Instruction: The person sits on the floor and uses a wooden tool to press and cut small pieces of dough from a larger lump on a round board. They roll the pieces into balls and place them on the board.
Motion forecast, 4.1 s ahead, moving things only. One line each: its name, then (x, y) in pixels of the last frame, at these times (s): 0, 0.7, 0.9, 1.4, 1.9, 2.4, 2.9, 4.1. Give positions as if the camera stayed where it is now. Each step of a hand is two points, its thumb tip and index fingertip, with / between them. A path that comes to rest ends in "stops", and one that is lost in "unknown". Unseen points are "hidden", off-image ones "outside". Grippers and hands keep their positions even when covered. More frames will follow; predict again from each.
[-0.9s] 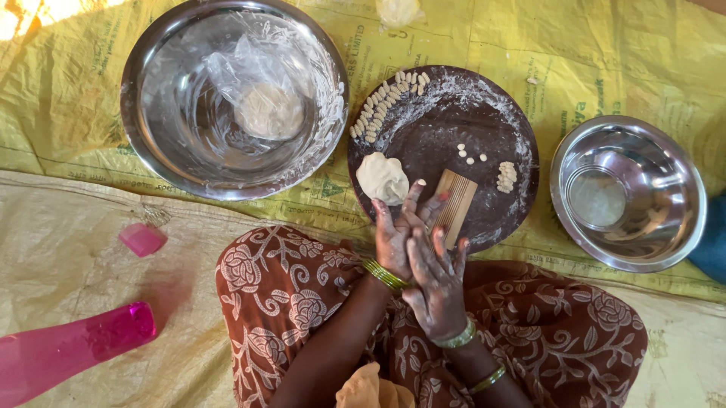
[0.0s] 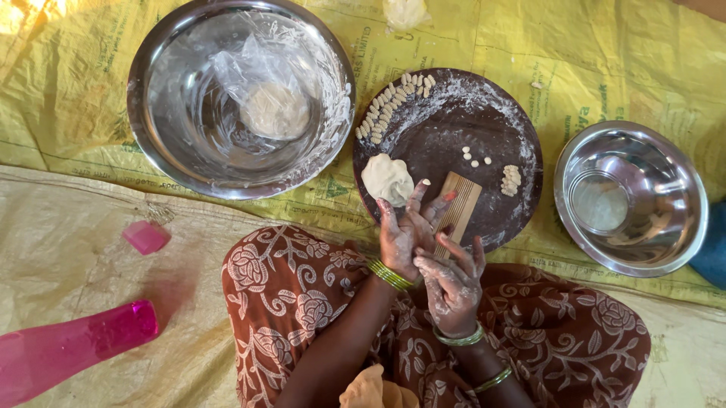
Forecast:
small dough piece: (425, 182) (420, 203) (427, 204) hidden hidden hidden hidden hidden
small dough piece: (420, 252) (505, 186) hidden hidden hidden hidden hidden hidden
left hand: (376, 199)/(427, 182) (413, 205)/(421, 203) (410, 200)/(425, 206) (366, 193)/(382, 190) (379, 203)/(392, 200) (371, 196)/(392, 195) (368, 196)/(424, 181) (403, 200)/(451, 193)
right hand: (420, 268)/(421, 259) (504, 185)/(506, 180) (466, 208)/(470, 204) (443, 211)/(443, 208) (410, 205)/(415, 198) (419, 244)/(416, 241) (409, 291)/(410, 236) (396, 300)/(419, 243)

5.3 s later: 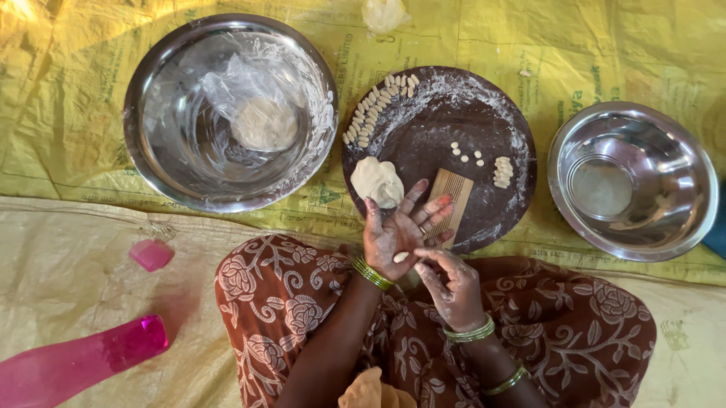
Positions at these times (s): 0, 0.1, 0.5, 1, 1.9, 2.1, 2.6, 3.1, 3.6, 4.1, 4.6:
small dough piece: (400, 257) (405, 259) (446, 241) (456, 238) (444, 243) hidden hidden hidden (409, 252) (451, 234) hidden
left hand: (364, 200)/(427, 182) (367, 199)/(434, 186) (441, 229)/(450, 222) (450, 239)/(450, 233) (420, 210)/(430, 211) (380, 200)/(417, 188) (349, 204)/(403, 178) (349, 201)/(404, 175) (360, 202)/(415, 181) (401, 202)/(413, 202) (408, 195)/(409, 195)
right hand: (418, 268)/(416, 252) (416, 268)/(418, 251) (453, 248)/(449, 246) (459, 246)/(462, 234) (458, 249)/(449, 242) (425, 262)/(424, 233) (393, 293)/(406, 236) (398, 284)/(405, 233) (419, 261)/(418, 248) (454, 237)/(446, 233) (479, 148)/(491, 146)

